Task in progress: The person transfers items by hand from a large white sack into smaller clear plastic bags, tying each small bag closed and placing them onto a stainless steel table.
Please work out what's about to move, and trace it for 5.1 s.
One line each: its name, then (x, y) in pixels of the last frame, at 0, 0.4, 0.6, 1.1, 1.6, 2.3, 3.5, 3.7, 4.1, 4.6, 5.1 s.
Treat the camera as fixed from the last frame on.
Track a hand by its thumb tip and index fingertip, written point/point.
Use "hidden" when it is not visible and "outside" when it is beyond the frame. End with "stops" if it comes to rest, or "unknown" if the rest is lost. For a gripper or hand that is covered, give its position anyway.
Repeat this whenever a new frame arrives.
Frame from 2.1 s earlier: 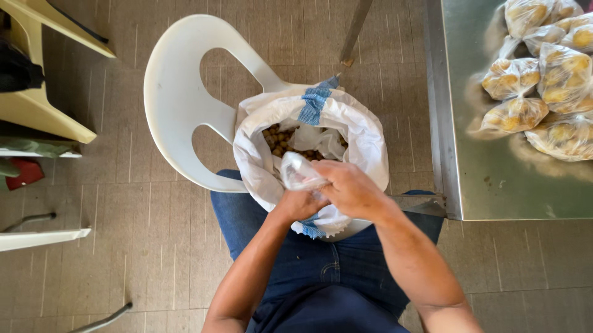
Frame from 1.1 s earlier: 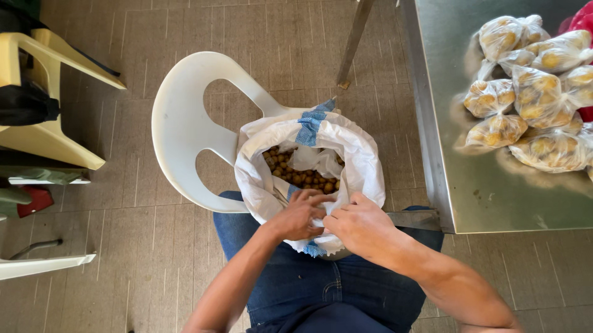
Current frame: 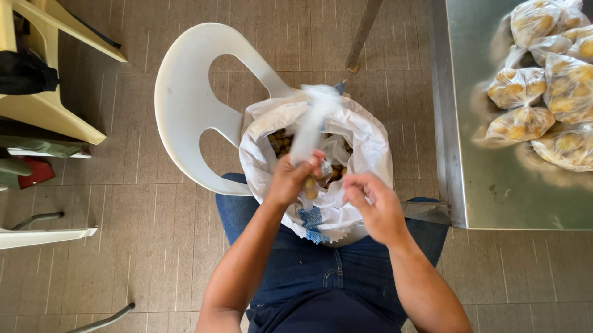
clear plastic bag of small yellow fruits: (309, 166) (321, 208) (311, 205) (317, 257) (326, 219) (321, 215) (324, 216) (324, 209) (319, 203) (310, 197) (311, 194)
left hand: (316, 162)/(322, 157) (321, 211)/(325, 203) (307, 210)/(309, 206) (324, 256)/(335, 250) (322, 211)/(329, 208) (324, 231)/(325, 214) (325, 209)/(325, 203) (321, 208)/(323, 204) (317, 210)/(325, 202) (296, 198)/(293, 186) (305, 208)/(298, 201)
right hand: (341, 196)/(338, 178) (333, 214)/(341, 210) (352, 218)/(353, 217) (373, 220)/(374, 222) (343, 197)/(343, 203) (324, 199)/(329, 199) (328, 216)/(334, 216) (326, 215)/(330, 220) (322, 222)/(321, 229) (326, 219)/(325, 198) (330, 207)/(325, 212)

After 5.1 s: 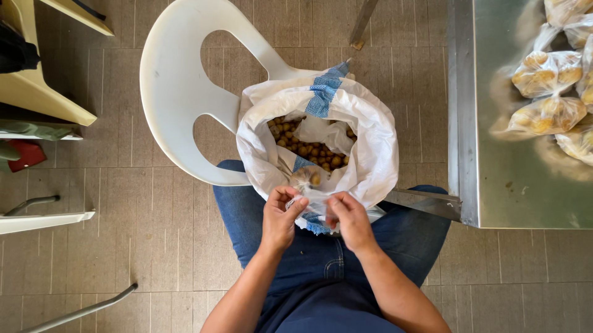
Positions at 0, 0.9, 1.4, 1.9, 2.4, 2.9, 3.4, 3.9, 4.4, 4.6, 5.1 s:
clear plastic bag of small yellow fruits: (309, 187) (295, 188) (301, 185) (299, 184) (297, 179) (295, 185) (297, 187) (298, 190) (298, 191) stops
handful of small yellow fruits: hidden hidden (331, 168) (336, 161) (320, 176) (295, 180) hidden hidden hidden hidden hidden
small yellow fruit: hidden hidden hidden hidden hidden hidden hidden hidden (326, 163) (303, 181) hidden
left hand: (304, 202)/(296, 194) (269, 205)/(279, 189) (291, 197)/(296, 181) (295, 197)/(290, 170) (309, 204)/(296, 165) (294, 196)/(277, 163) (288, 207)/(277, 171) (287, 209)/(280, 173) (291, 208)/(282, 170) (295, 208)/(287, 169) (284, 205)/(288, 179)
right hand: (330, 200)/(324, 205) (335, 176)/(326, 160) (335, 180)/(327, 172) (356, 151)/(336, 140) (344, 164)/(325, 155) (312, 171)/(289, 168) (344, 147)/(335, 147) (334, 163)/(333, 162) (321, 171)/(325, 155) (301, 193)/(299, 177) (323, 164)/(325, 149)

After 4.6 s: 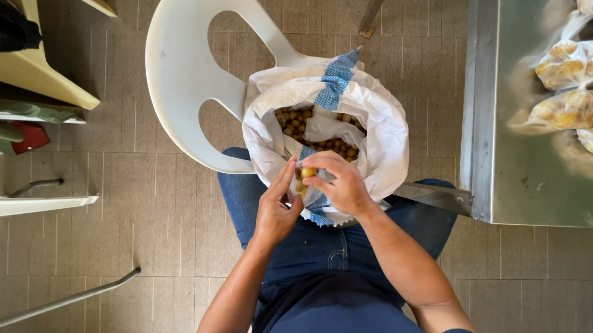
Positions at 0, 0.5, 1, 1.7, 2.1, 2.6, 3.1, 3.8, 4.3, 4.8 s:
clear plastic bag of small yellow fruits: (304, 186) (305, 186) (303, 189) (324, 170) (332, 182) (340, 195) (331, 215) (323, 222) (341, 228) (329, 240)
left hand: (299, 198)/(293, 158) (287, 196)/(293, 169) (300, 203)/(285, 171) (328, 173)/(334, 146) (328, 180)/(330, 126) (342, 218)/(354, 197) (342, 231)/(352, 211) (340, 208)/(339, 200) (352, 228)/(371, 182) (345, 240)/(344, 229)
right hand: (306, 184)/(305, 167) (329, 154)/(331, 139) (309, 184)/(305, 172) (309, 194)/(312, 163) (344, 156)/(324, 159) (332, 208)/(316, 192) (329, 225)/(309, 213) (352, 219)/(344, 193) (356, 219)/(358, 209) (362, 242)/(369, 235)

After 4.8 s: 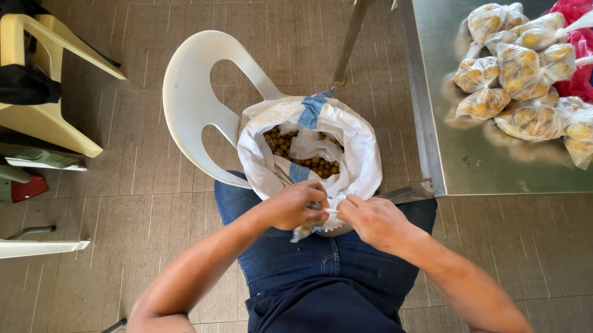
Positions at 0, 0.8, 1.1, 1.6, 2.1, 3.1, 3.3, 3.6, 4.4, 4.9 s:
clear plastic bag of small yellow fruits: (313, 222) (398, 270) (371, 185) (331, 150) (315, 179) (314, 190) (315, 183) (318, 188) (317, 205) (321, 188)
left hand: (327, 220)/(325, 212) (408, 268)/(420, 260) (350, 165)/(352, 164) (316, 149)/(312, 146) (318, 163)/(315, 161) (319, 171)/(318, 169) (320, 173)/(319, 169) (317, 173)/(317, 171) (323, 189)/(320, 183) (304, 161)/(301, 149)
right hand: (340, 219)/(346, 213) (379, 240)/(371, 225) (350, 168)/(344, 172) (315, 155)/(312, 161) (320, 173)/(321, 170) (326, 172)/(324, 164) (323, 179)/(326, 173) (327, 189)/(323, 179) (332, 171)/(336, 170) (334, 179)/(314, 170)

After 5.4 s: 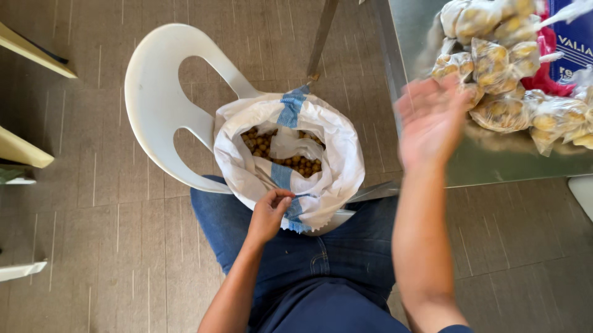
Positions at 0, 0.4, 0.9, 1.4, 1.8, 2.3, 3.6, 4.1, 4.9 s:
clear plastic bag: (296, 146) (296, 146) (296, 146) (300, 123) (320, 77) (307, 120) (307, 110) (307, 138) (293, 138)
left hand: (289, 198)/(292, 193) (289, 187)/(292, 166) (289, 183)/(289, 175) (310, 155)/(312, 136) (296, 145)/(284, 133) (279, 117)/(267, 107) (297, 161)/(294, 149) (293, 184)/(289, 173) (266, 166)/(270, 159)
right hand: (471, 98)/(446, 81) (312, 184)/(309, 180) (311, 144)/(314, 134) (318, 138)/(320, 131) (333, 114)/(333, 112) (312, 141)/(316, 130) (317, 152)/(312, 150) (321, 164)/(317, 163) (306, 190)/(297, 166)

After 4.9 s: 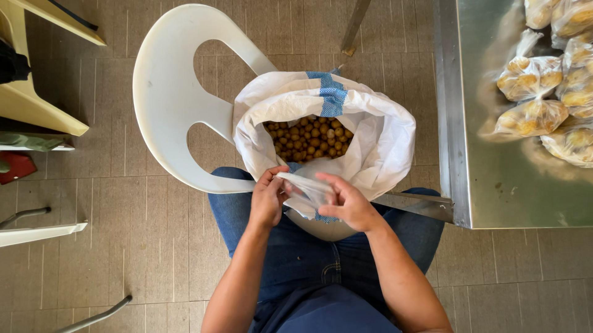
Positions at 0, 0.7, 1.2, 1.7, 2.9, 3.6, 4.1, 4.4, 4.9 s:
clear plastic bag: (309, 188) (303, 182) (310, 184) (307, 191) (315, 177) (314, 174) (320, 177) (318, 179) (313, 183)
handful of small yellow fruits: hidden hidden hidden hidden (349, 151) (322, 172) (329, 171) (327, 174) (310, 181)
left hand: (282, 176)/(287, 168) (283, 189)/(287, 174) (293, 193)/(301, 186) (295, 201)/(292, 180) (314, 193)/(306, 164) (318, 189)/(305, 159) (318, 193)/(309, 164) (313, 191)/(308, 163) (305, 193)/(301, 164)
right hand: (324, 211)/(315, 183) (312, 140)/(318, 121) (310, 159)/(320, 131) (309, 167)/(306, 150) (363, 136)/(348, 134) (329, 164)/(324, 160) (352, 165)/(336, 162) (345, 173)/(336, 166) (361, 178)/(349, 173)

